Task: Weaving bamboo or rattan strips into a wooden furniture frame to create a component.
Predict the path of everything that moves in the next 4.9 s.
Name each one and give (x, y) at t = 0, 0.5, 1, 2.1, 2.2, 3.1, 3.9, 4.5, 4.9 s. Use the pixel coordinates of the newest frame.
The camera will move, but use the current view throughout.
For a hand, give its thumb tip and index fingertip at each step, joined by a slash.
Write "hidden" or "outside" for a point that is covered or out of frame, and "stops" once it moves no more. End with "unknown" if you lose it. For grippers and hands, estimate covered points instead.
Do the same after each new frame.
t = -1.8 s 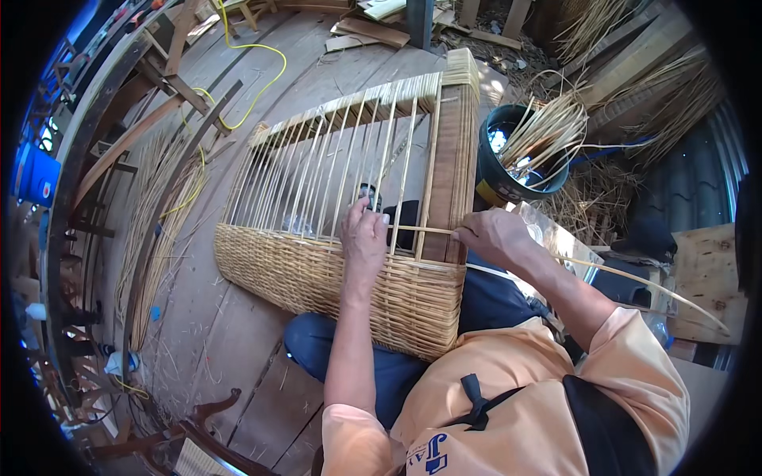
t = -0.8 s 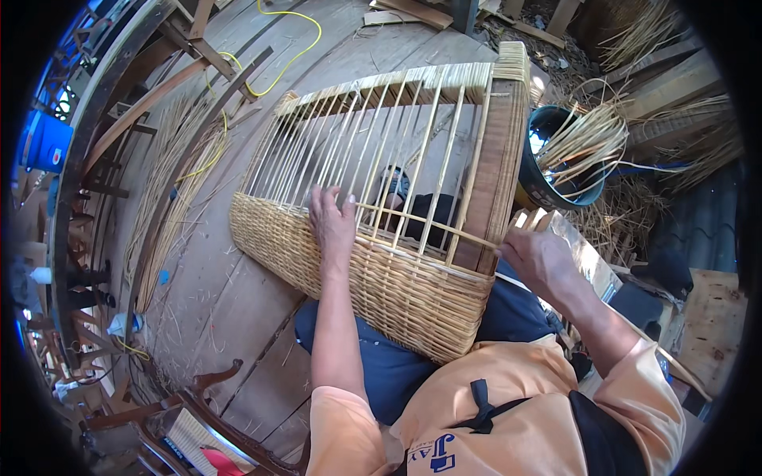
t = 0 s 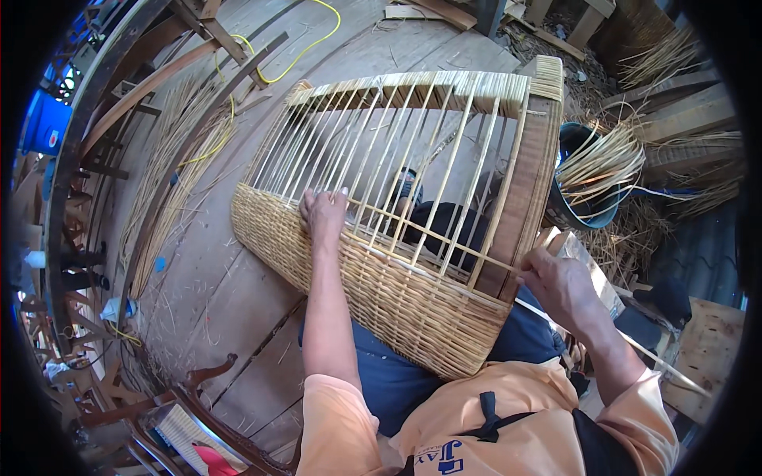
long rattan strip: (429, 232) (387, 228) (397, 224) (371, 233) (384, 228) (413, 237) (416, 252) (458, 249) (472, 255)
left hand: (341, 190)/(330, 189) (222, 202)/(221, 206) (317, 209)/(318, 202) (203, 228)/(205, 227) (224, 218)/(227, 216) (283, 194)/(282, 188) (230, 210)/(224, 209) (484, 312)/(469, 295) (504, 290)/(498, 290)
right hand: (519, 275)/(531, 270) (549, 304)/(556, 285) (567, 310)/(567, 304) (575, 346)/(578, 321) (576, 347)/(577, 322) (573, 334)/(569, 323) (529, 328)/(531, 303) (518, 310)/(519, 299) (508, 288)/(508, 279)

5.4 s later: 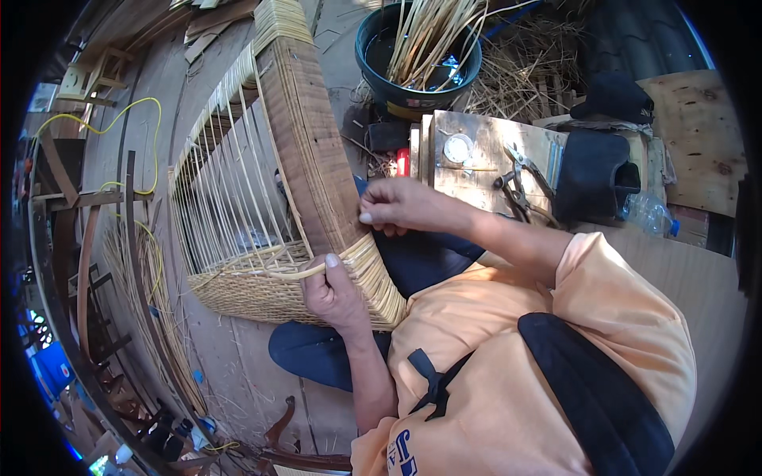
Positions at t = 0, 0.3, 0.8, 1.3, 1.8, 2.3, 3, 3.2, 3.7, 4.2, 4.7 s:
wooden furniture frame with woven rattan: (274, 212) (274, 212) (274, 212) (274, 212) (274, 212) (275, 214) (291, 204) (286, 209) (279, 224) stops
long rattan strip: (286, 275) (282, 278) (258, 257) (259, 254) (257, 251) (285, 252) (277, 270) (270, 274) (276, 242) (270, 236) (268, 234)
small hammer with dark wrapped handle: hidden (501, 220) hidden hidden hidden hidden (510, 228) (509, 224) (363, 191) (322, 229) (291, 157)
left hand: (331, 259)/(336, 262) (330, 259)/(336, 262) (229, 278)/(227, 273) (225, 263)/(223, 266) (198, 270)/(204, 280) (205, 275)/(192, 297) (202, 262)/(206, 264) (209, 263)/(214, 265) (215, 258)/(223, 260) (219, 256)/(226, 260) (223, 252)/(226, 255)
right hand: (360, 219)/(370, 222) (352, 240)/(366, 240) (369, 264)/(338, 235) (377, 259)/(353, 245) (382, 266)/(355, 241) (365, 269)/(346, 249) (511, 226)/(515, 220) (511, 230)/(519, 221) (334, 207)/(352, 225) (284, 238)/(298, 241) (262, 199)/(279, 208)

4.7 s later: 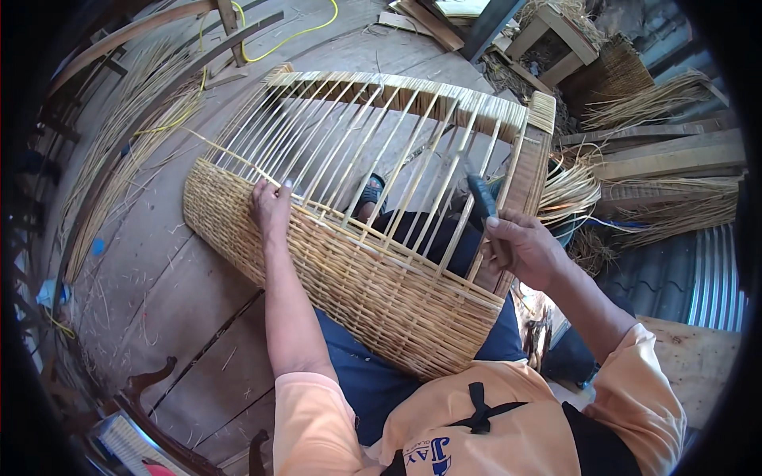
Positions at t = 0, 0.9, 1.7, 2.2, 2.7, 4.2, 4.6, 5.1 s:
wooden furniture frame with woven rattan: (363, 226) (363, 226) (363, 226) (363, 226) (363, 226) (329, 216) (353, 205) (340, 220)
long rattan strip: (339, 215) (329, 214) (328, 222) (348, 235) stops
small hammer with dark wrapped handle: (485, 202) (430, 183) (408, 192) (524, 241) (538, 269) hidden hidden hidden
left hand: (285, 184)/(278, 189) (286, 185)/(280, 191) (280, 196)/(268, 198) (422, 284)/(414, 255) (408, 279)/(406, 255) (249, 283)/(256, 284) (266, 292)/(280, 276) (246, 335)/(258, 304)
right hand: (492, 217)/(485, 233) (429, 213)/(430, 229) (423, 214)/(417, 221) (534, 266)/(518, 276) (557, 290)/(538, 300) (529, 345)/(525, 337) (457, 360)/(456, 321) (469, 363)/(457, 330)

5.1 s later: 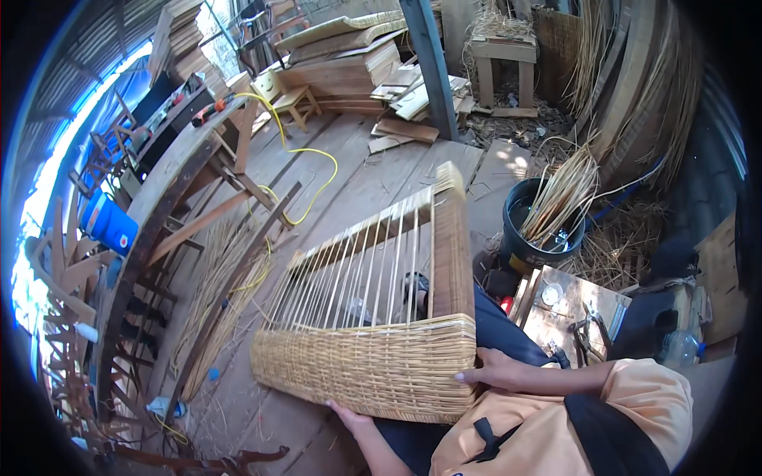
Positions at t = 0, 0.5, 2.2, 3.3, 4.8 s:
wooden furniture frame with woven rattan: (371, 312) (354, 354) (342, 385) (348, 379) (348, 379)
long rattan strip: hidden hidden (339, 376) (298, 333) (383, 306)
left hand: (325, 403)/(335, 384) (356, 422)/(366, 413) outside (176, 409)/(179, 402) (347, 326)/(345, 335)
right hand: (453, 377)/(462, 359) (441, 295)/(450, 312) (417, 335)/(419, 319) (379, 248)/(383, 266) (415, 294)/(416, 299)

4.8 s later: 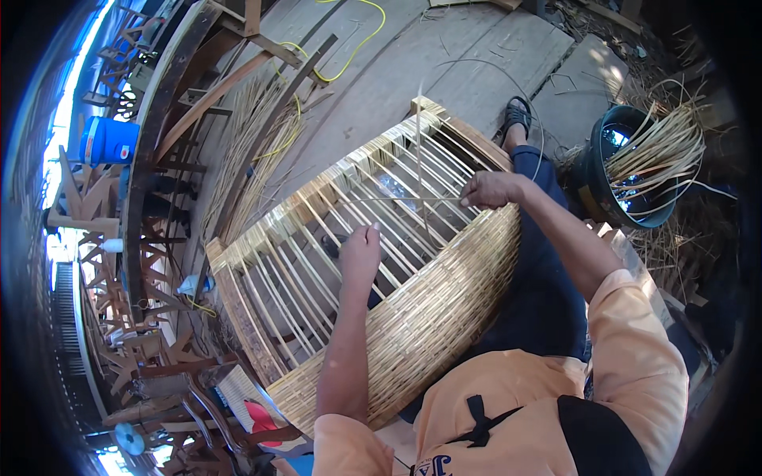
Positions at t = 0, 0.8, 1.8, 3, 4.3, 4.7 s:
long rattan strip: (423, 199) (445, 245) (381, 267) (406, 258) (364, 274) (362, 276)
left hand: (373, 228)/(370, 237) (382, 222)/(378, 224) (304, 253)/(305, 247) (311, 272)/(305, 271) (253, 339)/(249, 332) (261, 338)/(254, 326)
right hand: (465, 205)/(464, 209) (501, 265)/(490, 263) (423, 237)/(414, 225) (337, 278)/(346, 275) (274, 315)/(277, 312) (277, 325)/(280, 324)

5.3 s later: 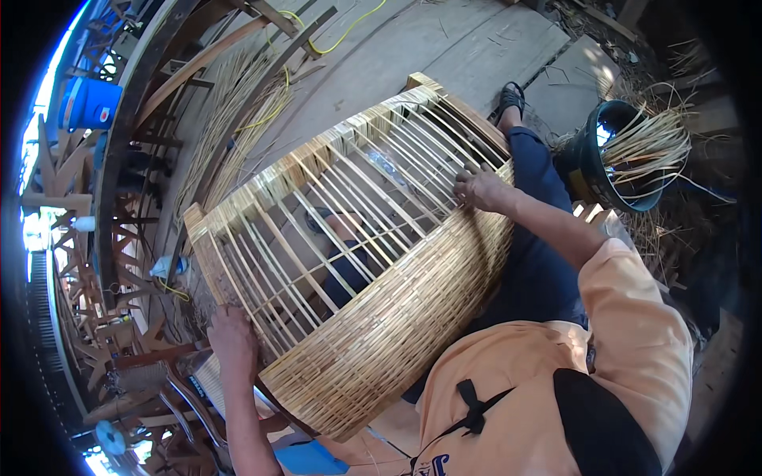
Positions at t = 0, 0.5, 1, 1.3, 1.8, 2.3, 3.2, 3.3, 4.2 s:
long rattan strip: (369, 239) (344, 258) (338, 270) (342, 266) (336, 274) (346, 267) (356, 185) (378, 185) (357, 254)
left hand: (243, 319)/(238, 314) (170, 376)/(166, 375) (224, 339)/(223, 345) (234, 332)/(235, 344) (324, 297)/(311, 266) (402, 226)/(405, 244) (386, 231)/(397, 246) (359, 222)/(373, 234) (183, 353)/(186, 366)
right hand: (462, 200)/(456, 191) (460, 196)/(459, 192) (436, 215)/(420, 212) (440, 243)/(435, 239) (377, 251)/(365, 240) (422, 154)/(409, 130) (391, 174)/(394, 189) (424, 169)/(432, 185) (500, 150)/(493, 164)

